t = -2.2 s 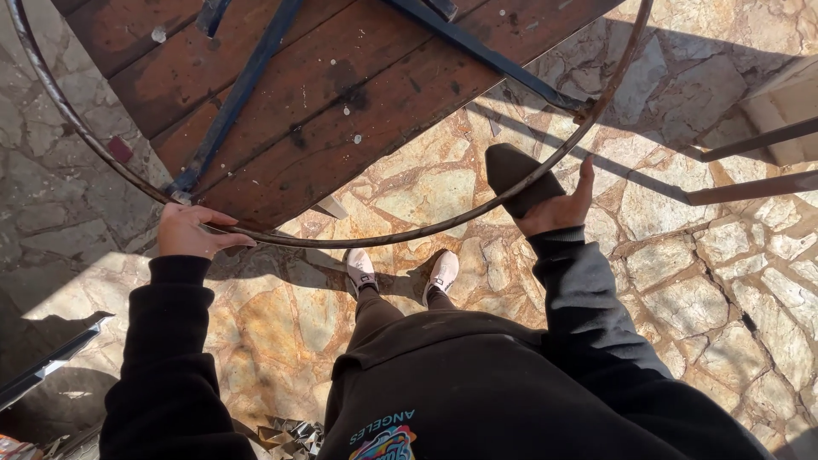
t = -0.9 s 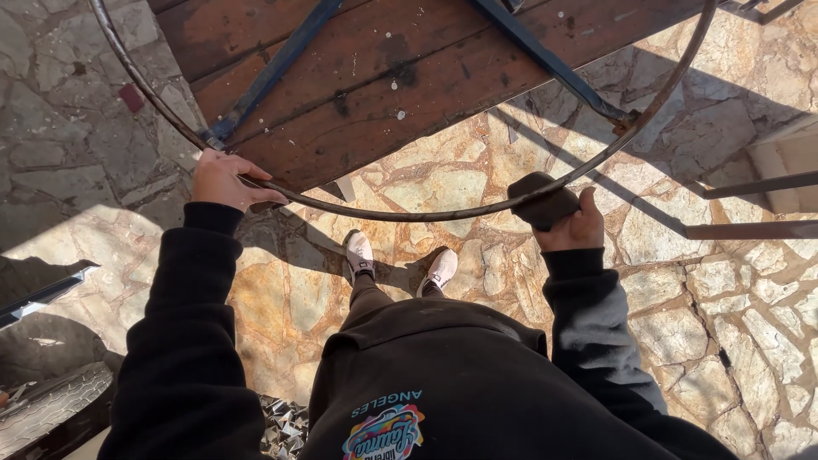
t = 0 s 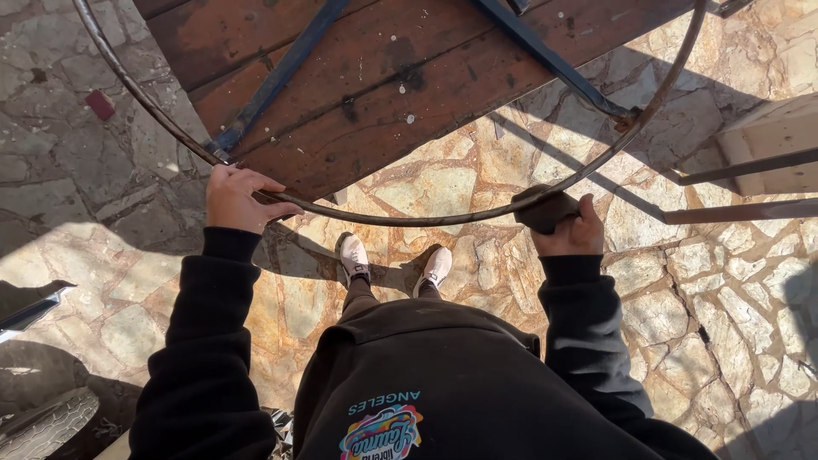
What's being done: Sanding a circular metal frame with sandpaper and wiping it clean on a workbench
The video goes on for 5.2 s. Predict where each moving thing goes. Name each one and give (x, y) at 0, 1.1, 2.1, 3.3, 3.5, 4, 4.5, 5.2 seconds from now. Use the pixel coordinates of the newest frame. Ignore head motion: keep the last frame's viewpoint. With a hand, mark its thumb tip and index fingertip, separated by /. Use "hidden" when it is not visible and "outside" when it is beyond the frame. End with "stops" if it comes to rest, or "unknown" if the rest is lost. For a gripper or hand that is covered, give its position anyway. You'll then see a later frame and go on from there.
dark sandpaper sheet: (544, 208) (514, 219) (443, 213) (526, 199) (553, 182) (578, 157) (620, 124) (630, 122)
left hand: (298, 207)/(280, 191) (300, 213)/(281, 194) (302, 211)/(281, 193) (298, 216)/(278, 194) (293, 213)/(274, 193) (287, 210)/(268, 192) (282, 207)/(263, 187) (282, 203)/(263, 186)
right hand: (588, 191)/(559, 193) (589, 193)/(509, 196) (510, 198)/(452, 203) (574, 169)/(544, 192) (583, 157)/(571, 160) (536, 146)/(605, 140) (558, 116)/(620, 113) (550, 122)/(615, 107)

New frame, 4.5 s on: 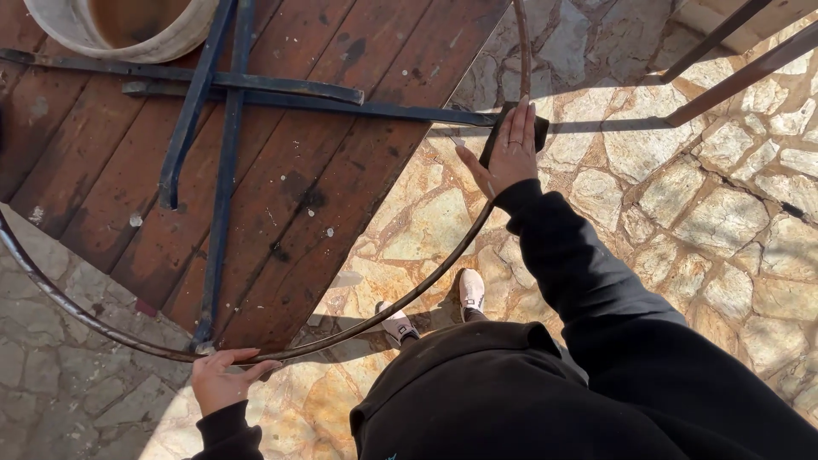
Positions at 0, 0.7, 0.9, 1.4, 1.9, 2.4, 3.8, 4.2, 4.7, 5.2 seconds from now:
dark sandpaper sheet: (514, 133) (520, 127) (488, 197) (510, 181) (526, 172) (511, 149) (508, 169) (505, 206) (488, 207) (497, 228)
left hand: (278, 360)/(256, 352) (277, 356)/(256, 350) (277, 355)/(256, 348) (273, 356)/(255, 350) (277, 357)/(258, 348) (280, 360)/(260, 351) (288, 361)/(270, 354) (295, 360)/(271, 353) (297, 355)/(273, 347) (294, 349)/(273, 342)
right hand: (453, 161)/(511, 119) (449, 170)/(502, 118) (436, 218)/(482, 168) (567, 145)/(507, 155) (581, 115)/(526, 138) (568, 97)/(507, 119) (555, 127)/(495, 149) (547, 162)/(490, 179) (535, 175)/(491, 189) (523, 203)/(499, 212)

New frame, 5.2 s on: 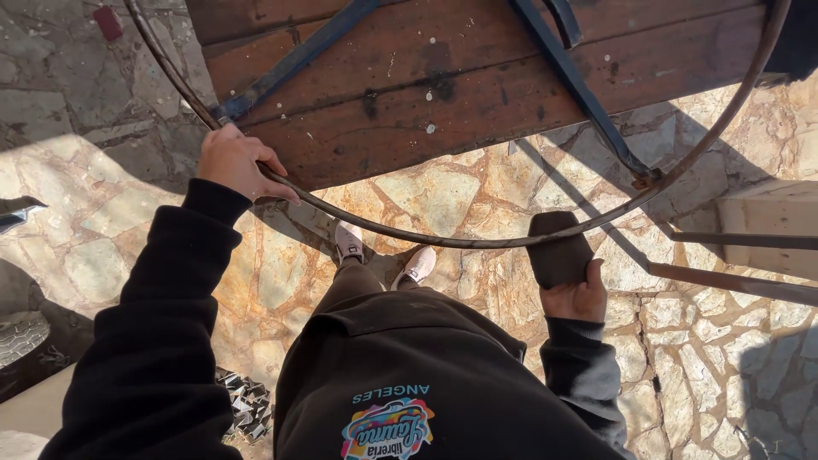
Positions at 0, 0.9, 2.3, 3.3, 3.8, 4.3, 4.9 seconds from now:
dark sandpaper sheet: (559, 249) (492, 265) (431, 260) (389, 253) (342, 242) (339, 226) (302, 228)
left hand: (295, 199)/(280, 176) (296, 202)/(281, 178) (307, 207)/(287, 182) (256, 178)/(253, 139) (195, 175)/(205, 73) stops
right hand: (599, 249)/(575, 239) (537, 262)/(513, 248) (484, 265)/(441, 244) (433, 265)/(405, 252) (393, 264)/(363, 228) (386, 262)/(359, 219) (355, 246)/(325, 216)

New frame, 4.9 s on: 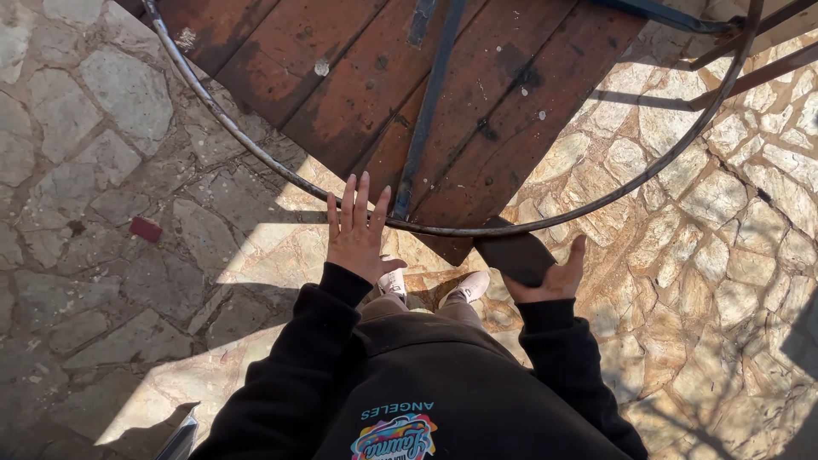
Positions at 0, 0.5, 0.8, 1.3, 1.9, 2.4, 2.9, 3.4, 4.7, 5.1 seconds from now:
dark sandpaper sheet: (514, 252) (473, 252) (473, 248) (525, 232) (431, 242) (450, 234) (426, 241) (448, 232) (461, 231) (604, 192)
left hand: (401, 271)/(387, 188) (396, 265)/(388, 189) (396, 263)/(387, 188) (396, 261)/(388, 188) (398, 257)/(388, 186) (399, 257)/(388, 186) (399, 256)/(391, 186) (397, 256)/(389, 186) stops
right hand: (578, 234)/(522, 231) (526, 223)/(475, 226) (530, 215)/(476, 220) (485, 249)/(502, 216) (418, 285)/(431, 223) (416, 275)/(435, 222) (411, 271)/(425, 224) (422, 263)/(442, 223) (455, 264)/(478, 236) (565, 241)/(582, 206)

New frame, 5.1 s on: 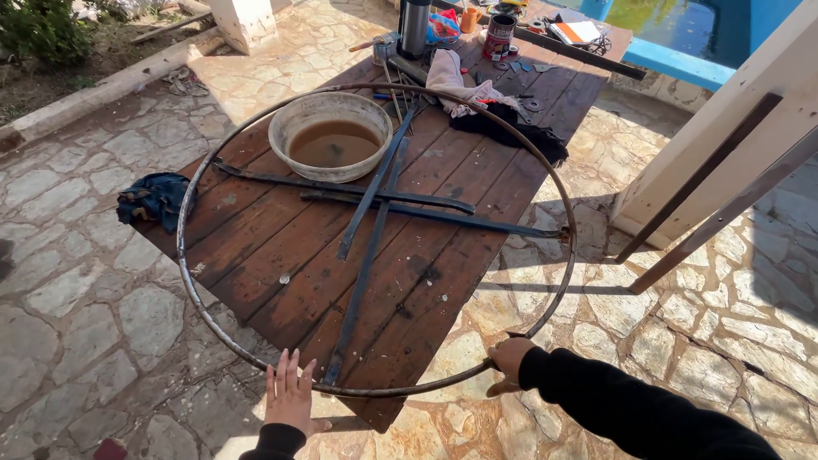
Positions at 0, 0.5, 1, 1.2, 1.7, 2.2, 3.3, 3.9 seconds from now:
dark sandpaper sheet: (502, 350) (542, 314) (527, 335) (507, 340) (504, 349) (535, 321) (553, 292) (553, 279)
left hand: (333, 427)/(313, 356) (325, 421)/(310, 357) (325, 422)/(308, 361) (323, 422)/(310, 358) (319, 427)/(307, 360) (328, 422)/(309, 356) (315, 369)/(313, 352) (503, 367)/(489, 369)
right hand: (481, 400)/(492, 366) (530, 359)/(528, 327) (502, 378)/(508, 323) (486, 389)/(494, 329) (476, 379)/(500, 327) (503, 330)/(533, 305) (533, 296)/(565, 290) (539, 284)/(561, 267)

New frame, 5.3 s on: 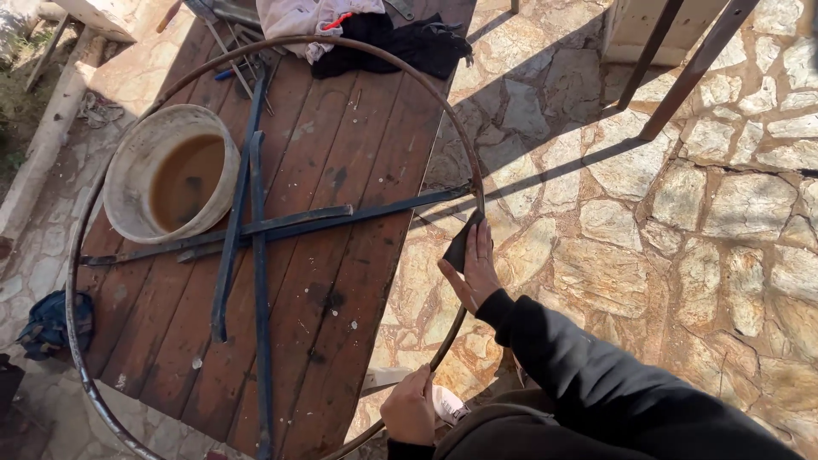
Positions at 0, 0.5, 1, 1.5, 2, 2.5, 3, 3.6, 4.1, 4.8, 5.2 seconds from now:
dark sandpaper sheet: (463, 243) (472, 226) (482, 216) (489, 230) (498, 227) (491, 254) (490, 243) (491, 253) (489, 294) (473, 338) (475, 328)
left hand: (432, 375)/(429, 366) (432, 377)/(426, 367) (430, 384)/(425, 372) (430, 388)/(424, 376) (434, 386)/(428, 375) (437, 386)/(429, 376) (437, 386)/(430, 376) (438, 381)/(434, 374) (440, 381)/(435, 376) stops
right hand: (442, 255)/(477, 218) (453, 252)/(478, 208) (472, 229)/(488, 198) (478, 233)/(481, 217) (529, 190)/(497, 216) (510, 205)/(474, 234) (509, 199)/(473, 226) (514, 212)/(477, 238) (509, 242)/(478, 266) (494, 274)/(470, 313) (500, 276)/(469, 311)

